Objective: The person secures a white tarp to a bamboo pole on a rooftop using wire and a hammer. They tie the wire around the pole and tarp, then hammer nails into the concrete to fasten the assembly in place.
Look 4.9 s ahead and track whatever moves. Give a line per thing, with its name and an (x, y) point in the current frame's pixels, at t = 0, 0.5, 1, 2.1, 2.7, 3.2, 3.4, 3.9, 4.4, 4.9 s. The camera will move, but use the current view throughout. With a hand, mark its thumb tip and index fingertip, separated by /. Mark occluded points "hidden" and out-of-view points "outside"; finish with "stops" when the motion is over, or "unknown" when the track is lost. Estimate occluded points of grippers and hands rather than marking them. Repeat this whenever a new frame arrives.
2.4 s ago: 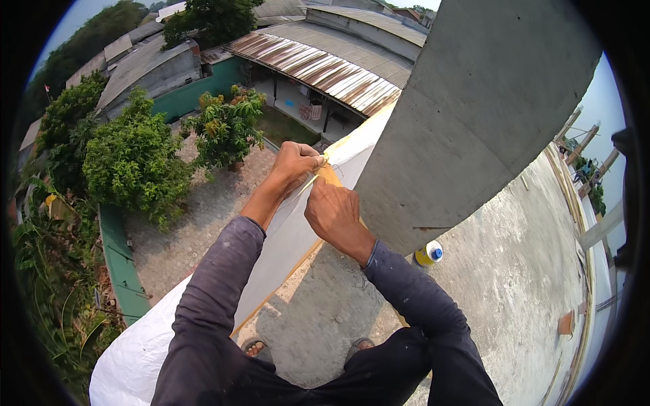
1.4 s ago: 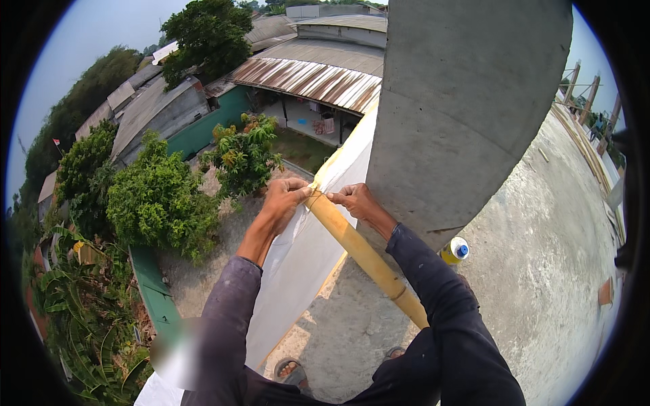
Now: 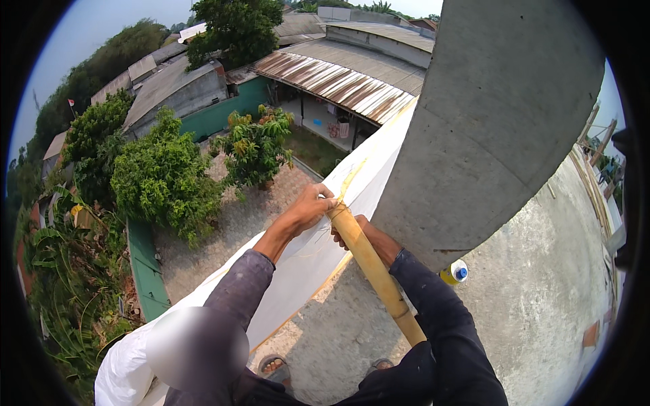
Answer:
bamboo pole: (384, 284) (395, 301) (399, 311) (401, 292) (406, 305) (405, 305) (408, 306) (409, 308) (408, 306) (405, 311)
white tarp with orange edging: (295, 269) (299, 273) (295, 278) (302, 274) (299, 282) (305, 277) (309, 279) (313, 274) (308, 277) (299, 288)
thin tie wire: (336, 213) (338, 217) (341, 215) (351, 221) (347, 216) (342, 217) (346, 220) (348, 215) (345, 218) (343, 226)
left hand: (335, 202)/(332, 203) (341, 200)/(338, 202) (342, 201)/(339, 203) (351, 198)/(348, 201) (350, 199)/(347, 202) (349, 202)/(345, 203) (352, 204)/(349, 206) (350, 203)/(348, 204) (351, 205)/(347, 208) (347, 214)/(344, 216)
right hand: (334, 227)/(331, 233) (337, 234)/(336, 229) (340, 251)/(344, 248) (342, 243)/(336, 249) (353, 227)/(343, 226) (360, 224)/(350, 217) (367, 224)/(356, 215) (353, 219)/(351, 214) (346, 224)/(345, 230) (342, 232)/(337, 234)

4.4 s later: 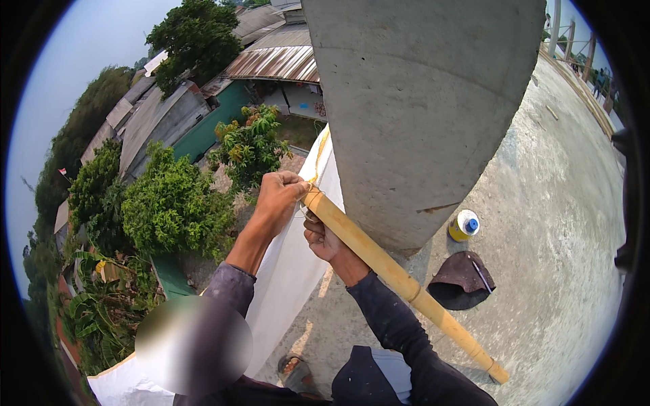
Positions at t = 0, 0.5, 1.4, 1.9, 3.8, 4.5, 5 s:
bamboo pole: (403, 283) (403, 290) (397, 283) (389, 284) (388, 290) stops
white tarp with orange edging: (281, 274) (279, 287) (284, 278) (280, 280) (284, 286) stops
thin tie wire: (309, 200) (310, 209) (338, 215) (314, 217) stops
left hand: (306, 186)/(306, 190) (308, 195)/(308, 198) (314, 200)/(309, 174) (310, 202)/(306, 176) (305, 210)/(302, 188) (304, 210)/(296, 189) (303, 212)/(294, 187)
right hand: (316, 206)/(316, 212) (313, 216)/(307, 220) (361, 197)/(365, 201) (337, 210)/(319, 222) (327, 207)/(323, 206) (318, 209)/(317, 210) (317, 202)/(321, 204)

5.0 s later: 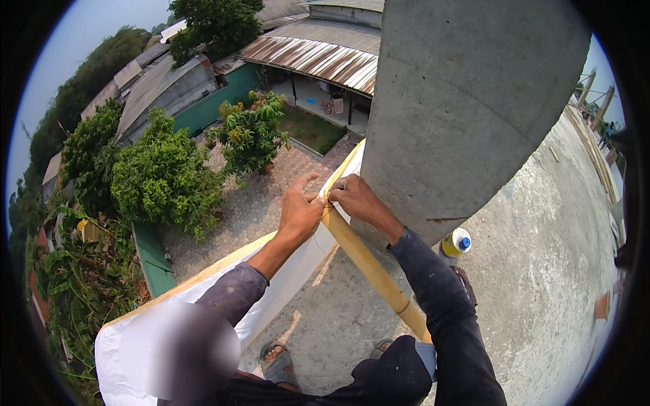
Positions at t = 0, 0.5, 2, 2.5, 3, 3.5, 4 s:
bamboo pole: (387, 288) (387, 288) (386, 287) (391, 285) (395, 297) (399, 310) hidden
left hand: (320, 203)/(314, 177) (324, 201)/(315, 175) (310, 200)/(306, 173) (332, 211)/(329, 191) (333, 213)/(325, 197) (325, 215)/(317, 203) (324, 215)/(319, 201)
right hand: (334, 195)/(336, 198) (339, 198)/(346, 203) (315, 229)/(319, 227) (323, 253)/(322, 243) (327, 245)/(327, 238) (327, 247)/(330, 244) (326, 224)/(332, 227)

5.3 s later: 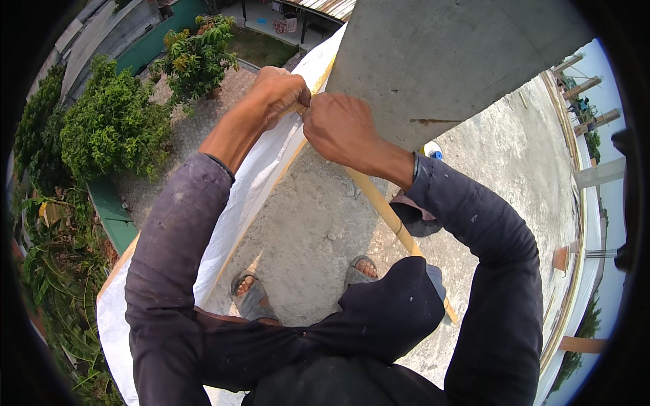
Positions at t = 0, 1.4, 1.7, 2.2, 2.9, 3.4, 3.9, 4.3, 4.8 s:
bamboo pole: (386, 211) (387, 210) (349, 182) (290, 96) (243, 60) (261, 67) (255, 77) (258, 77) (250, 67)
white tarp with orange edging: (254, 183) (253, 179) (230, 156) (204, 113) (209, 72) (219, 80) (216, 97) (216, 85) (179, 70)
thin tie wire: (306, 108) (309, 101) (241, 63) outside hidden hidden hidden hidden hidden
left hand: (307, 98)/(302, 94) (303, 93)/(300, 89) (243, 58)/(226, 47) outside (206, 15)/(186, 41) (212, 16)/(208, 25) (206, 17)/(199, 28) (212, 19)/(195, 28) (222, 20)/(192, 32)
right hand: (313, 119)/(325, 123) (302, 115)/(316, 111) (363, 208)/(383, 165) (371, 226)/(377, 222) (291, 117)/(308, 119) (352, 170)/(368, 155) (363, 183)/(372, 181) (364, 179)/(378, 168) (361, 178)/(377, 166)

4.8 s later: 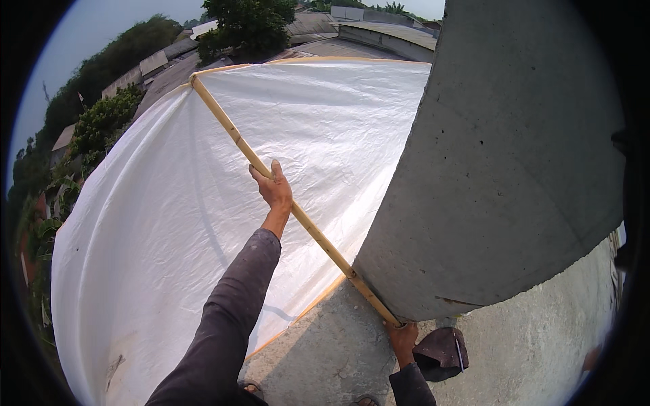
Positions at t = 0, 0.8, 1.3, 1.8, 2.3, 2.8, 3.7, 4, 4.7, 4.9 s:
bamboo pole: (297, 211) (299, 217) (297, 213) (312, 209) (306, 193) (306, 203) (334, 206) (335, 213) (308, 249) (316, 263)
white tarp with orange edging: (234, 198) (238, 206) (239, 206) (247, 208) (235, 204) (229, 196) (230, 216) (219, 223) (250, 225) (250, 231)
left hand: (275, 160)/(249, 163) (274, 164)/(255, 164) (264, 165)/(271, 165) (275, 167)/(282, 166) (280, 169)/(286, 171) (300, 182)/(279, 174) (308, 184)/(292, 171) (308, 179)/(284, 167) (295, 202)/(282, 198) (308, 225)/(297, 223)
right hand: (386, 324)/(405, 313) (385, 320)/(409, 316) (384, 321)/(407, 316) (386, 323)/(408, 314) (386, 324)/(409, 313) (386, 325)/(404, 316) (381, 322)/(399, 313) (382, 322)/(402, 315) (389, 356)/(402, 358) (398, 372)/(410, 373)

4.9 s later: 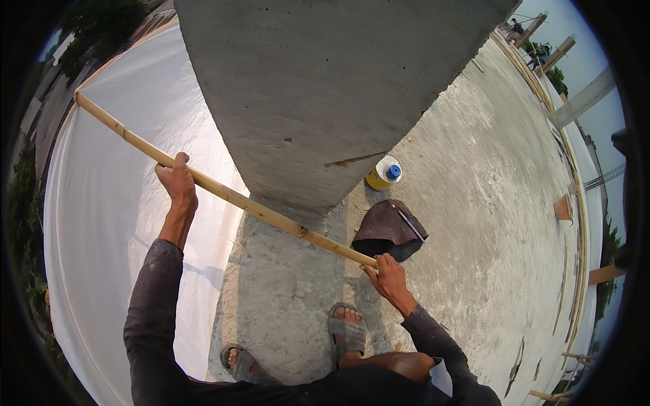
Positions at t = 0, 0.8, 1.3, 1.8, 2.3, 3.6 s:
bamboo pole: (223, 193) (281, 219) (302, 228) (303, 226) (311, 231) (311, 231)
white tarp with orange edging: (147, 198) (176, 242) (187, 254) (188, 242) (169, 244) (169, 244)
left hand: (183, 153)/(174, 158) (296, 223)/(277, 224) (307, 231)/(288, 228) (275, 256)/(271, 251) (216, 332)/(210, 324) unknown
right hand: (363, 268)/(377, 264) (423, 303)/(433, 295) (427, 308)/(435, 297) (421, 308)/(428, 295) (427, 272)/(421, 242) (489, 402)/(476, 394)

